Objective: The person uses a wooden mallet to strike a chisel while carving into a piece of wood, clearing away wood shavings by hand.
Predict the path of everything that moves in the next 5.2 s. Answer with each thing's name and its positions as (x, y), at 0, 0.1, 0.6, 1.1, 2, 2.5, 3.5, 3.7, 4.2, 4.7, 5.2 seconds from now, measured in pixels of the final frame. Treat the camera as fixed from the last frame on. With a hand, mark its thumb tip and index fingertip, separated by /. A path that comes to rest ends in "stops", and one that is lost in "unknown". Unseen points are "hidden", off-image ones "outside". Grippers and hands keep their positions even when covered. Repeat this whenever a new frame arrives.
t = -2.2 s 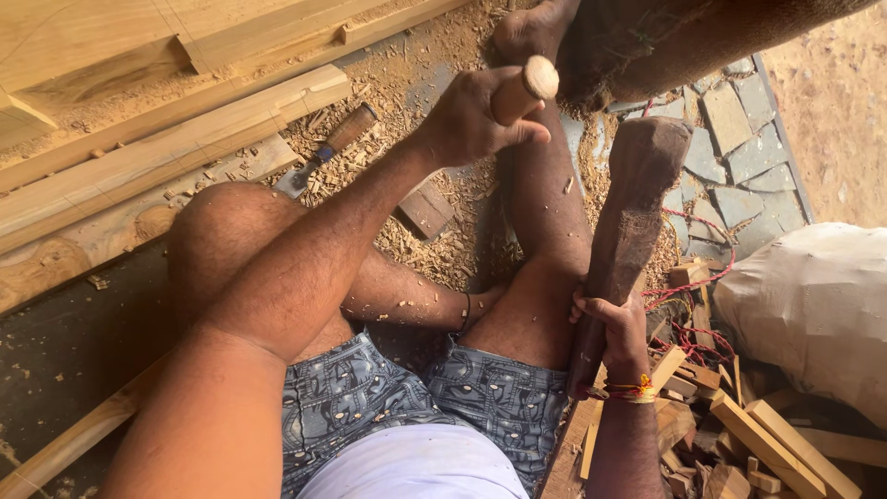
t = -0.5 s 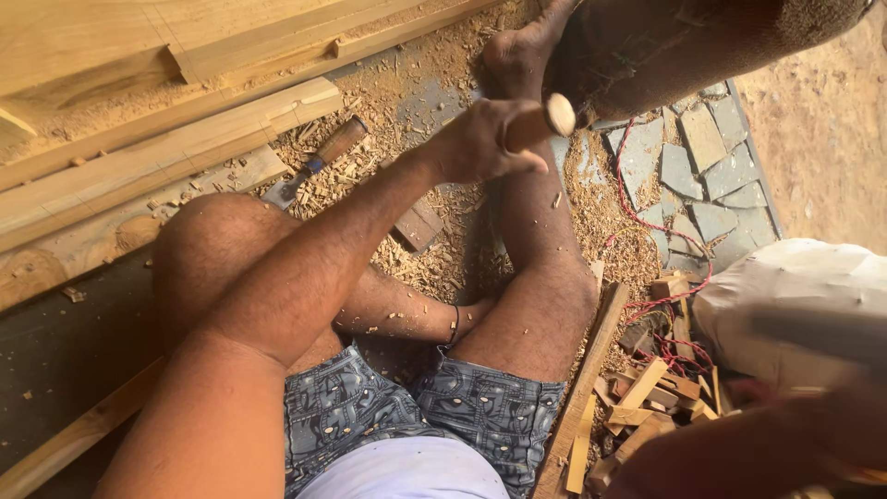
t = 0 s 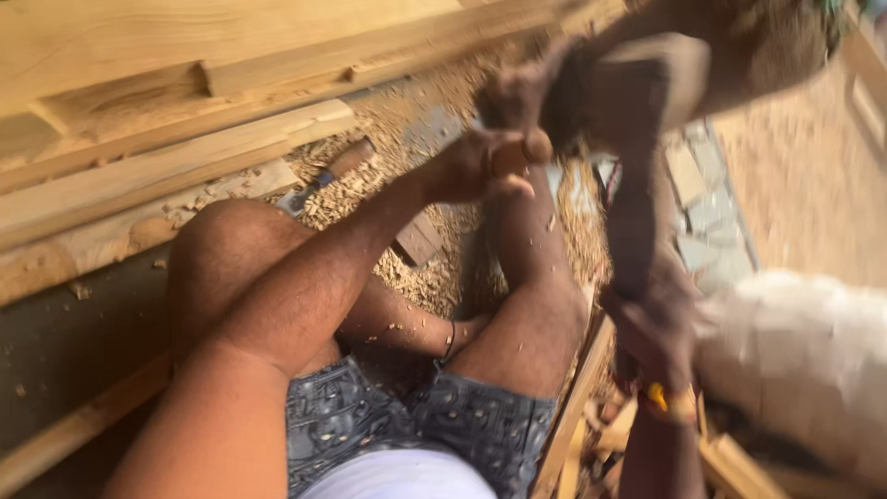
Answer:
dark wooden mallet: (640, 180) (735, 197) (777, 238) (845, 261) (611, 193) (641, 287) (635, 286) (634, 289) (650, 294) (644, 295) (626, 296)
narrow chisel with pale wooden handle: (496, 161) (515, 155) (537, 156) (541, 161) (542, 174) (547, 155) (532, 170) (525, 181) (539, 191) (522, 155) (537, 166)
left hand: (539, 196)/(539, 168) (549, 189)/(545, 162) (568, 189)/(559, 167) (573, 195)/(564, 175) (569, 200)/(570, 178) (569, 153)/(566, 153) (567, 204)/(560, 193) (566, 175)/(556, 168) (575, 202)/(562, 193) (563, 150)/(547, 124) (571, 170)/(560, 124)
right hand: (649, 304)/(671, 304) (704, 302)/(727, 304) (686, 247)/(714, 229) (849, 290)/(886, 279) (620, 281)/(639, 259) (600, 352)/(602, 339) (599, 347)/(597, 340) (596, 349)/(595, 342) (606, 352)/(607, 332) (606, 352)/(606, 338) (596, 352)/(598, 342)

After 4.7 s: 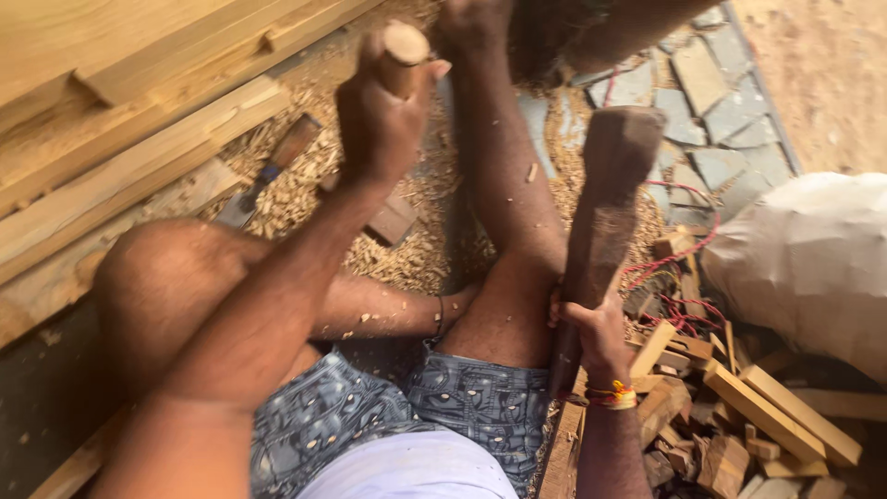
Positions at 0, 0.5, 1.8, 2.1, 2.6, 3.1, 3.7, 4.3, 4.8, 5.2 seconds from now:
dark wooden mallet: (600, 233) (577, 238) (584, 239) (587, 232) (580, 231) (724, 290) (698, 152) (615, 142) (492, 139) (722, 191)
narrow chisel with pale wooden handle: (391, 90) (417, 100) (408, 112) (453, 115) (444, 108) (405, 121) (402, 129) (409, 125) (419, 139) (404, 138)
left hand: (442, 71)/(412, 40) (463, 96)/(433, 35) (468, 133)/(459, 111) (495, 137)/(494, 111) (490, 140)/(482, 106) (461, 149)/(449, 127) (457, 157)/(444, 139) (462, 152)/(450, 126) (460, 161)/(452, 147) (454, 162)/(442, 137)
right hand: (560, 309)/(561, 291) (546, 312)/(550, 298) (546, 309)/(547, 294) (545, 306)/(549, 290) (540, 304)/(540, 295) (683, 280)/(713, 266) (649, 239)/(696, 210) (607, 220)/(640, 187) (586, 220)/(608, 186) (613, 256)/(634, 236)

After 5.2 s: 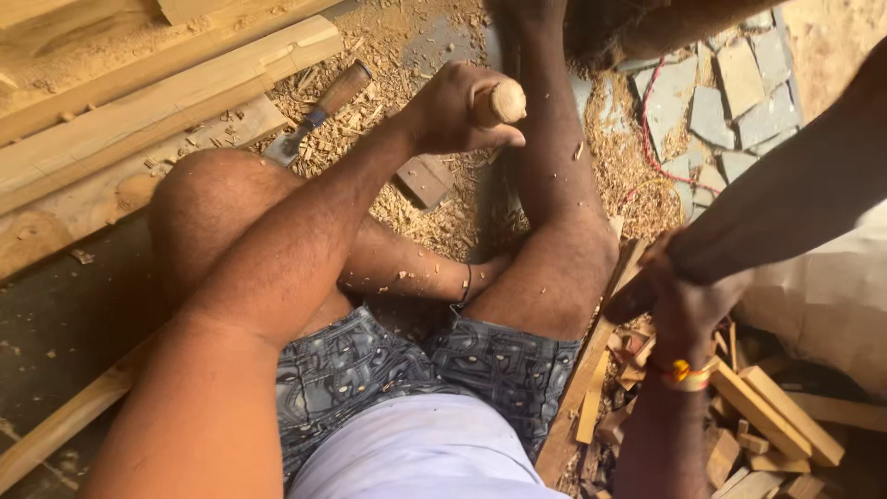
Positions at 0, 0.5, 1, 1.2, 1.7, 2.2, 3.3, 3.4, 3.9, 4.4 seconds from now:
dark wooden mallet: (783, 201) (625, 217) (623, 217) (625, 218) (631, 215) (637, 209) (647, 216) (646, 217) (805, 252) (725, 155)
narrow chisel with pale wooden handle: (474, 114) (469, 117) (479, 84) (448, 134) (461, 121) (479, 19) (453, 93) (456, 91) (474, 102) (469, 92)
left hand: (520, 144)/(511, 117) (528, 108)/(502, 116) (524, 91)/(517, 79) (493, 152)/(484, 147) (496, 164)/(488, 157) (493, 41)/outside (510, 126)/(502, 106) (513, 122)/(502, 112) (524, 129)/(499, 133) (512, 122)/(489, 123)
right hand: (662, 253)/(685, 235) (582, 290)/(582, 280) (588, 286)/(596, 267) (588, 286)/(594, 268) (593, 282)/(594, 264) (601, 278)/(603, 258) (597, 280)/(598, 259) (597, 280)/(597, 260) (727, 248)/(752, 229) (629, 188)/(659, 148)

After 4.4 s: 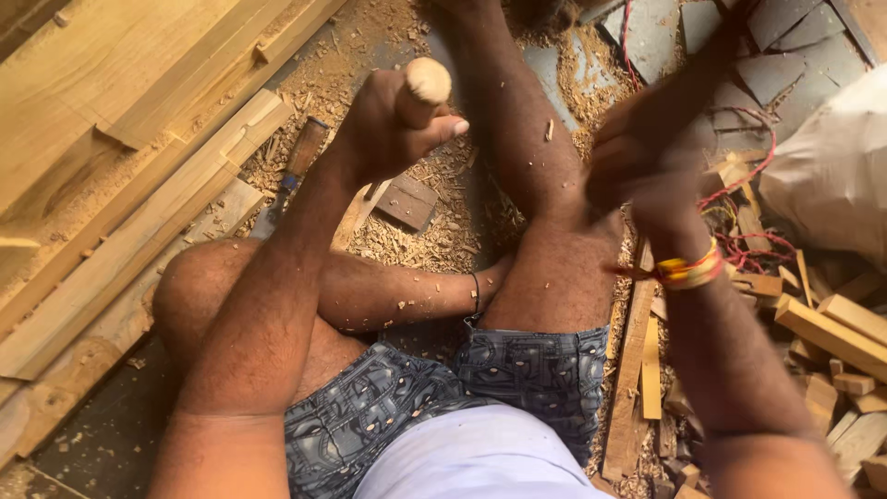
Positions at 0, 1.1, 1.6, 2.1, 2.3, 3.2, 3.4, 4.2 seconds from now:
dark wooden mallet: (679, 97) (643, 90) (661, 92) (680, 94) (437, 101) (445, 136) (451, 111) (445, 126)
narrow chisel with pale wooden handle: (405, 114) (366, 149) (364, 164) (367, 172) (363, 172) (260, 115) (313, 82) (344, 156)
left hand: (457, 127)/(434, 136) (421, 155)/(406, 160) (417, 170)/(404, 172) (418, 179)/(402, 176) (420, 179)/(406, 167) (329, 125)/(327, 82) (346, 36)/(338, 38) (376, 110)/(356, 83)
right hand: (588, 162)/(605, 110) (623, 110)/(636, 92) unknown

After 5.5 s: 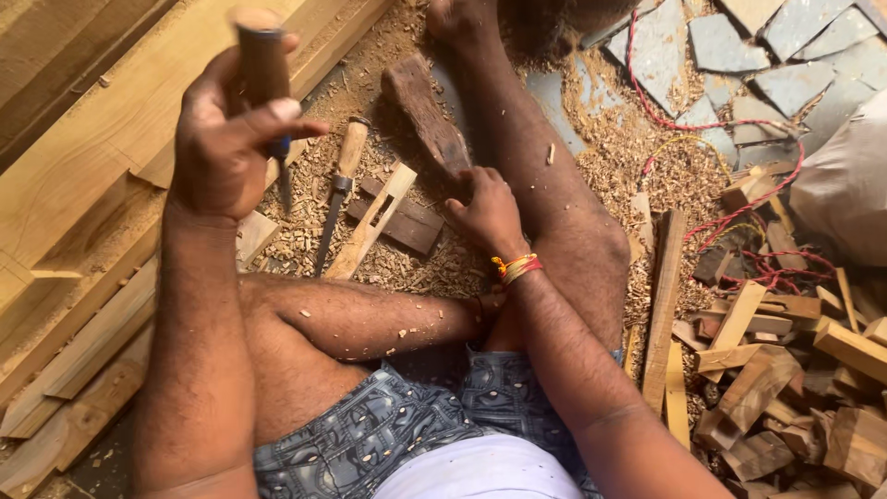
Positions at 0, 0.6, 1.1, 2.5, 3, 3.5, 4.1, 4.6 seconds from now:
dark wooden mallet: (446, 150) (446, 150) (446, 150) (446, 150) (446, 150) (446, 150) (453, 183) (462, 189)
wide chisel with brown handle and blue collar: (277, 136) (332, 169) (329, 179) (342, 169) (329, 205) (339, 181) (338, 182) (336, 192)
left hand: (293, 104)/(293, 55) (376, 163)/(367, 153) (364, 157)/(363, 144) (386, 148)/(381, 163) (379, 183)/(376, 176) (384, 166)/(379, 158) (384, 167)/(380, 164) (383, 174)/(378, 171)
right hand: (449, 203)/(464, 173) (448, 215)/(478, 152) (450, 222)/(482, 161) (450, 225)/(482, 164) (448, 224)/(480, 164) (449, 225)/(482, 165) (454, 210)/(475, 173) (451, 217)/(483, 164)

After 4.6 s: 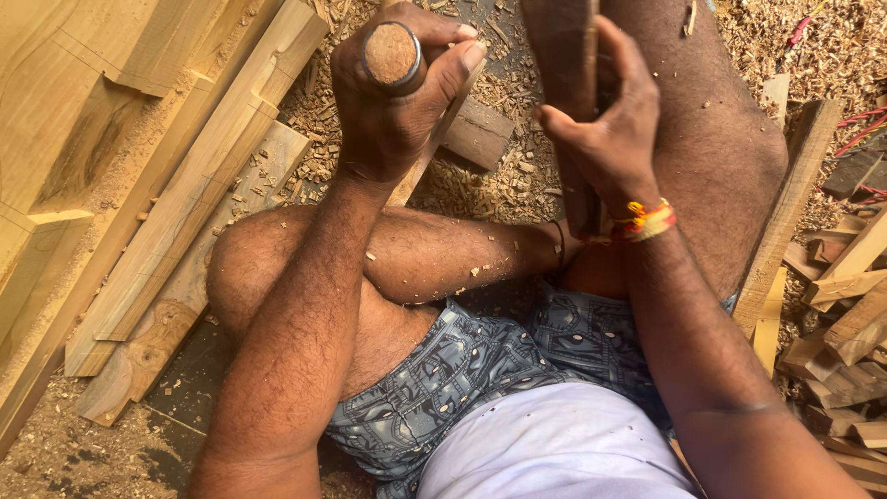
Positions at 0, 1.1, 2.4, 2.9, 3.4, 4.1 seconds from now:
wide chisel with brown handle and blue collar: (402, 80) (409, 75) (434, 95) (436, 104) (452, 101) hidden
left hand: (472, 49)/(462, 44) (470, 49)/(456, 52) (507, 76)/(493, 72) (505, 94)/(491, 89) (515, 90)/(498, 95) (523, 93)/(509, 83)
right hand: (538, 110)/(593, 28) (662, 112)/outside (699, 108)/outside (660, 109)/outside (723, 126)/outside (667, 102)/(651, 31)

